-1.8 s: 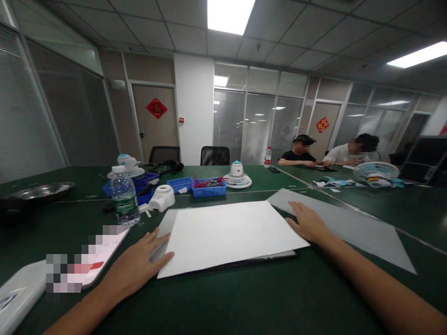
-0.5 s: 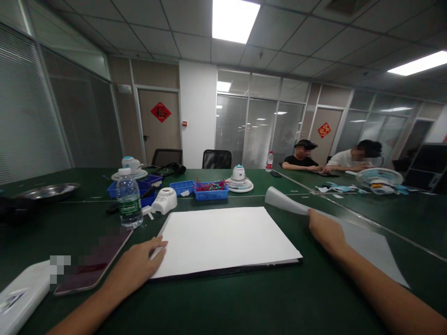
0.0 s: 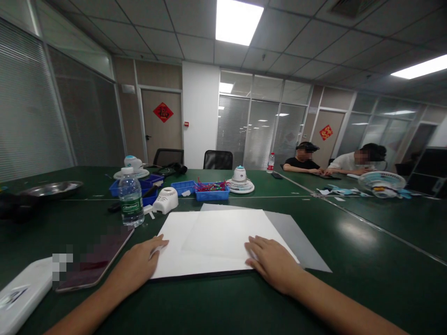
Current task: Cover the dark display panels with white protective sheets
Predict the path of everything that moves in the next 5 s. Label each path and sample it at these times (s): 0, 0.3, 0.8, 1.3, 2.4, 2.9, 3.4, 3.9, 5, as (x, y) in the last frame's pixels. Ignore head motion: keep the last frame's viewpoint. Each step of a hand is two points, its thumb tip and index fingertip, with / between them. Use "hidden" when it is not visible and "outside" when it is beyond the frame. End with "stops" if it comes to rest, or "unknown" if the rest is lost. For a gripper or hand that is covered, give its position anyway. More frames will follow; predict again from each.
dark display panel: (220, 274) (220, 274) (220, 274) (220, 274) (227, 261) (218, 251) (227, 250) (260, 210) (304, 204)
opaque white sheet: (220, 240) (220, 240) (220, 240) (220, 240) (226, 234) (221, 229) (227, 228) hidden (414, 228)
translucent protective sheet: (251, 235) (235, 239) (223, 240) (218, 240) (225, 234) (222, 229) (227, 228) hidden hidden
left hand: (160, 251)/(168, 241) (165, 245)/(168, 237) (164, 250)/(166, 236) (151, 237)/(138, 229) (172, 249)/(175, 238) (161, 292)/(178, 235) (162, 262)/(181, 240) (173, 251)/(170, 224) (173, 254)/(172, 229)
right hand: (249, 258)/(246, 243) (242, 287)/(231, 257) (248, 268)/(237, 250) (247, 271)/(237, 251) (253, 273)/(253, 273) (266, 259)/(266, 262) (266, 244)/(261, 241) (290, 208)/(286, 202) (315, 201)/(316, 199)

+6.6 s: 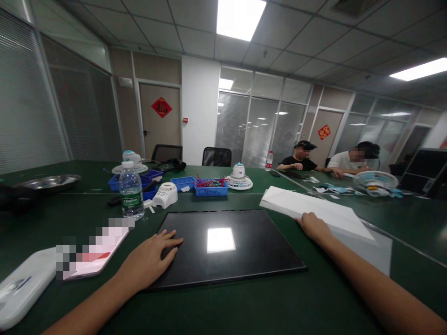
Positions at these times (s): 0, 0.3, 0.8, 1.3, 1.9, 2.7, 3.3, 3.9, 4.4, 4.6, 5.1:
opaque white sheet: (318, 210) (318, 210) (318, 210) (318, 210) (334, 219) (226, 241) (218, 242) stops
translucent protective sheet: hidden hidden hidden hidden hidden hidden hidden (324, 214) (324, 214) (327, 217) (306, 222)
translucent protective sheet: (342, 237) (312, 225) (238, 238) (221, 240) (217, 242) (217, 242) hidden hidden hidden hidden hidden
translucent protective sheet: hidden hidden hidden hidden hidden (323, 212) (321, 217) (251, 231) (217, 243) stops
left hand: (178, 249)/(182, 239) (179, 247)/(182, 237) (175, 233)/(177, 223) (176, 243)/(171, 237) (172, 241)/(169, 239) (171, 241)/(169, 236) (166, 238)/(166, 232) (166, 232)/(165, 231) (167, 240)/(169, 235) (164, 239)/(168, 235) (169, 236)/(169, 231)
right hand: (298, 218)/(305, 222) (288, 215)/(291, 218) (248, 253)/(245, 247) (311, 220)/(314, 215) (308, 215)/(311, 220) (255, 261)/(247, 248) (300, 220)/(302, 218) (255, 256)/(251, 253) (287, 219)/(290, 209) (292, 218)/(298, 213) (279, 218)/(282, 225)

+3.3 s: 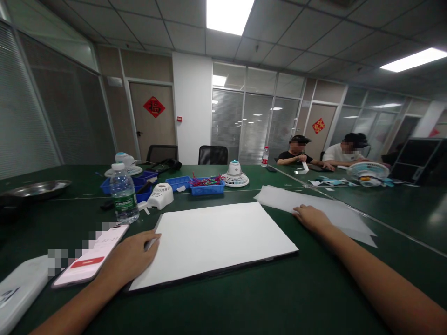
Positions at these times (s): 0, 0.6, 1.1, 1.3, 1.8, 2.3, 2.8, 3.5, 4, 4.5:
dark display panel: (220, 271) (220, 271) (220, 271) (220, 271) (220, 271) (220, 271) (220, 271) (220, 271) (217, 251) (221, 251)
opaque white sheet: (213, 239) (213, 239) (213, 239) (213, 239) (213, 239) (213, 239) (213, 239) (213, 239) (213, 229) (216, 230)
translucent protective sheet: hidden (316, 207) (316, 207) (319, 210) (298, 216) (208, 244) (211, 240) (208, 239) (215, 228) (219, 229)
translucent protective sheet: (314, 210) (244, 228) (211, 242) (211, 241) (211, 241) hidden hidden hidden hidden hidden
left hand: (158, 239)/(159, 234) (158, 234)/(158, 233) (159, 242)/(163, 237) (156, 241)/(162, 237) (161, 238)/(162, 233) (162, 245)/(163, 232) (162, 242)/(164, 232) (167, 247)/(165, 232) (150, 247)/(164, 228) (158, 248)/(172, 230)
right hand: (294, 214)/(296, 213) (248, 253)/(245, 249) (281, 214)/(284, 204) (287, 213)/(292, 207) (272, 213)/(276, 220) (230, 288)/(218, 257) (233, 272)/(228, 244) (236, 271)/(227, 251) (253, 257)/(241, 255) (256, 242)/(251, 237)

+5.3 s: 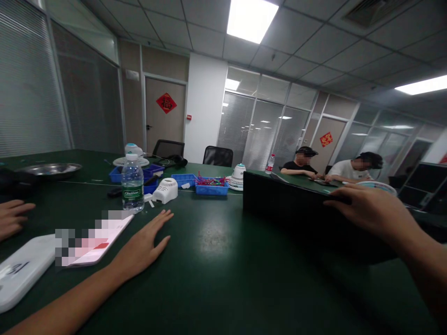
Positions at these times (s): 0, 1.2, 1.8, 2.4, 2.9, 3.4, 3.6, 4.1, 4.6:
dark display panel: (307, 214) (250, 237) (225, 251) (220, 272) stops
opaque white sheet: hidden (333, 232) (333, 232) (333, 232) (333, 232) (333, 232) (359, 238) (302, 227) (246, 237)
translucent protective sheet: hidden hidden hidden (301, 221) (238, 245) (225, 243) (220, 242) (209, 241) (209, 241)
left hand: (169, 236)/(172, 213) (155, 215)/(165, 212) (176, 246)/(182, 237) (174, 238)/(176, 235) (173, 242)/(179, 224) unknown
right hand: (326, 202)/(330, 199) (291, 261)/(280, 251) (280, 225)/(282, 222) (300, 222)/(302, 224) (241, 285)/(231, 270) (293, 229)/(294, 223) (296, 229)/(299, 224) (268, 233)/(267, 235) (247, 271)/(233, 263)

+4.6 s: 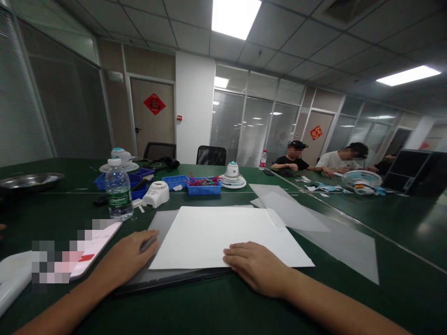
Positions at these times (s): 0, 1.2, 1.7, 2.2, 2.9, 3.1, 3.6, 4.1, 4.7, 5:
opaque white sheet: (227, 237) (207, 242) stops
translucent protective sheet: (339, 242) (339, 242) (339, 242) (339, 242) (339, 242) (339, 242) (324, 231) (286, 233) (217, 243) (207, 243)
translucent protective sheet: (288, 207) (294, 211) (234, 222) (210, 237) (208, 239) (208, 241) (207, 242) (207, 242) hidden hidden
left hand: (159, 240)/(157, 231) (155, 250)/(159, 235) (156, 247)/(152, 228) (147, 244)/(152, 228) (156, 246)/(156, 229) (155, 246)/(156, 231) (157, 247)/(158, 232) (155, 241)/(152, 227) (156, 249)/(157, 228) (150, 250)/(157, 231)
right hand: (236, 270)/(222, 263) (286, 216)/(288, 217) (269, 232)/(260, 225) (275, 246)/(263, 235) (265, 229)/(262, 220) (267, 226)/(263, 220) (282, 221)/(284, 217) (264, 226)/(263, 226) (242, 276)/(229, 252) (262, 228)/(266, 221)

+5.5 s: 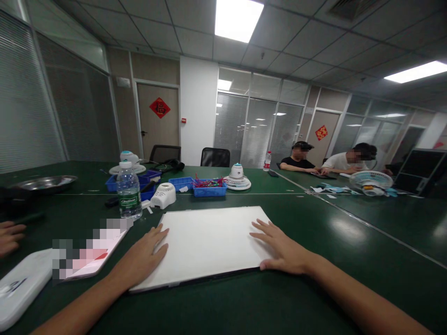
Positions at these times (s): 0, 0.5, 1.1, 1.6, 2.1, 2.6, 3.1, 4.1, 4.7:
dark display panel: (218, 275) (218, 275) (221, 244) (224, 246) (265, 217) (280, 225) (278, 225) (284, 228) (231, 259)
opaque white sheet: (214, 243) (214, 243) (221, 226) (223, 226) (243, 218) (263, 211) (271, 212) (276, 201) (276, 201)
translucent protective sheet: (214, 243) (214, 243) (221, 226) (223, 226) (243, 218) (263, 211) (271, 212) (276, 201) (276, 201)
left hand: (167, 245)/(168, 230) (168, 242)/(168, 230) (164, 248)/(172, 225) (162, 251)/(173, 226) (151, 236)/(136, 218) (153, 233)/(136, 217) (175, 253)/(178, 236) (168, 237)/(172, 230) (177, 262)/(187, 242)
right hand: (262, 265)/(252, 233) (260, 274)/(249, 274) (278, 250)/(266, 247) (272, 237)/(266, 233) (294, 215)/(291, 207) (310, 233)/(301, 226) (317, 236)/(296, 227) (306, 228)/(287, 214) (275, 234)/(267, 227)

